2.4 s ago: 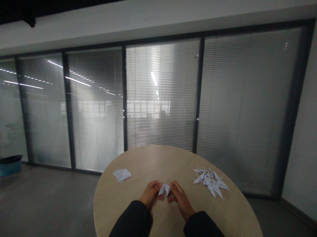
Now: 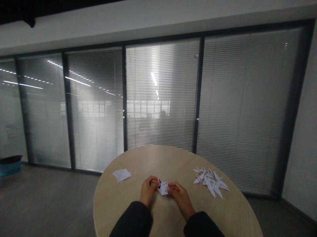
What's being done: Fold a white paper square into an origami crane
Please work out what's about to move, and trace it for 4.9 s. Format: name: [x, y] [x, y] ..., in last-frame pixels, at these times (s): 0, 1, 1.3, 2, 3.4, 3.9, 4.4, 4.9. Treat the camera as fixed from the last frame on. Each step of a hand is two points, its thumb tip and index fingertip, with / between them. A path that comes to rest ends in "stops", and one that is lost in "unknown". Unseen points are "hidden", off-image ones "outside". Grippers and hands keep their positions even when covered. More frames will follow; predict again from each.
partly folded white origami paper: [164, 188] [164, 192] [165, 193] stops
left hand: [161, 181]/[159, 181] [163, 183]/[164, 186] [162, 184]/[164, 185] [163, 185]/[164, 189] [165, 184]/[163, 190] [165, 183]/[163, 189] [165, 184]/[164, 187] [165, 183]/[164, 186]

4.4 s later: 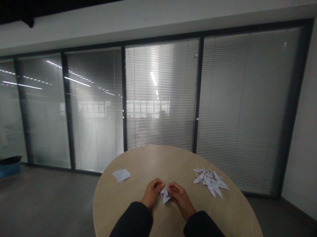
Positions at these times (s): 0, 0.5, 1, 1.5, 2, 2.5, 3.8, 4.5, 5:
left hand: [165, 184]/[164, 187] [165, 183]/[164, 187] [165, 183]/[164, 187] [164, 182]/[163, 186] [166, 186]/[164, 186] [167, 185]/[163, 188] [166, 184]/[165, 189] [161, 179]/[160, 183] [163, 181]/[162, 184]
right hand: [167, 188]/[168, 189] [166, 187]/[168, 191] [166, 189]/[164, 188] [166, 190]/[165, 189] [166, 189]/[168, 188] [166, 189]/[169, 188] [166, 190]/[170, 190] [174, 180]/[169, 179] [163, 192]/[164, 190]

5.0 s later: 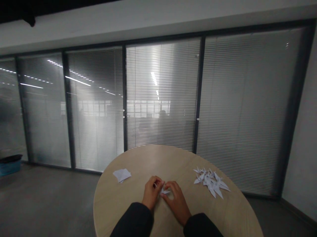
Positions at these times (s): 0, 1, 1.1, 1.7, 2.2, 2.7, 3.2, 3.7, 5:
right hand: [163, 192]/[165, 190] [167, 188]/[166, 189] [167, 188]/[165, 188] [166, 188]/[164, 188] [166, 187]/[165, 189] [168, 187]/[166, 188] [170, 187]/[165, 186] [169, 189]/[162, 185] [169, 187]/[166, 184]

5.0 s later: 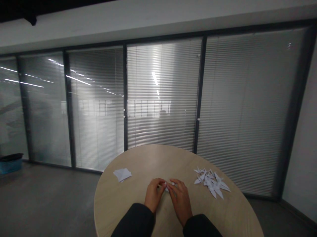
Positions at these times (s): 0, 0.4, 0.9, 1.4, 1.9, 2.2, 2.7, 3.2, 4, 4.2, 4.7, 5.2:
left hand: [166, 185]/[167, 184] [166, 182]/[165, 185] [162, 178]/[160, 182] [161, 178]/[160, 181] [162, 180]/[162, 183] [164, 181]/[165, 181] [166, 187]/[160, 174] [165, 185]/[163, 176] [165, 184]/[166, 184] [166, 183]/[166, 185] [166, 183]/[164, 186] [167, 185]/[164, 186]
right hand: [170, 187]/[166, 184] [170, 188]/[164, 184] [171, 185]/[171, 176] [170, 185]/[169, 181] [167, 186]/[169, 181] [168, 186]/[170, 181] [171, 184]/[172, 182] [169, 186]/[170, 184] [168, 186]/[167, 189] [169, 184]/[167, 189] [167, 186]/[165, 191] [167, 187]/[166, 183]

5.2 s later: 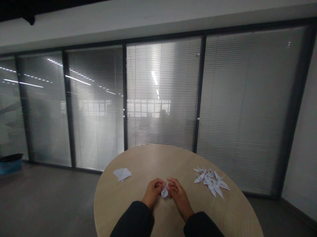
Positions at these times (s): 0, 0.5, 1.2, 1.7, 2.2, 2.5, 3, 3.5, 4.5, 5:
left hand: [166, 184]/[163, 185] [170, 188]/[165, 183] [165, 183]/[165, 183] [166, 184]/[164, 185] [167, 187]/[165, 176] [167, 185]/[167, 181] [167, 184]/[166, 182] [166, 182]/[166, 185] stops
right hand: [167, 186]/[166, 183] [170, 183]/[171, 182] [168, 185]/[168, 185] [166, 187]/[167, 188] [163, 193]/[164, 191] [164, 191]/[167, 189] [165, 190]/[169, 190] [164, 190]/[168, 192] [165, 187]/[164, 191] [166, 186]/[165, 191]

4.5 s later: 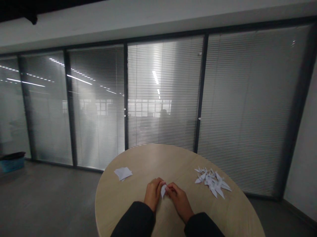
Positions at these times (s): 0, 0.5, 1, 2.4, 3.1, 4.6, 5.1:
partly folded white origami paper: [163, 190] [164, 189] [167, 183] [170, 188] stops
left hand: [164, 181]/[166, 186] [165, 180]/[165, 185] [167, 185]/[165, 185] [171, 189]/[171, 193] [170, 189]/[170, 187] [169, 186]/[169, 185] [167, 184]/[167, 185]
right hand: [166, 187]/[165, 191] [168, 186]/[167, 191] [170, 184]/[169, 180] [171, 184]/[170, 186] stops

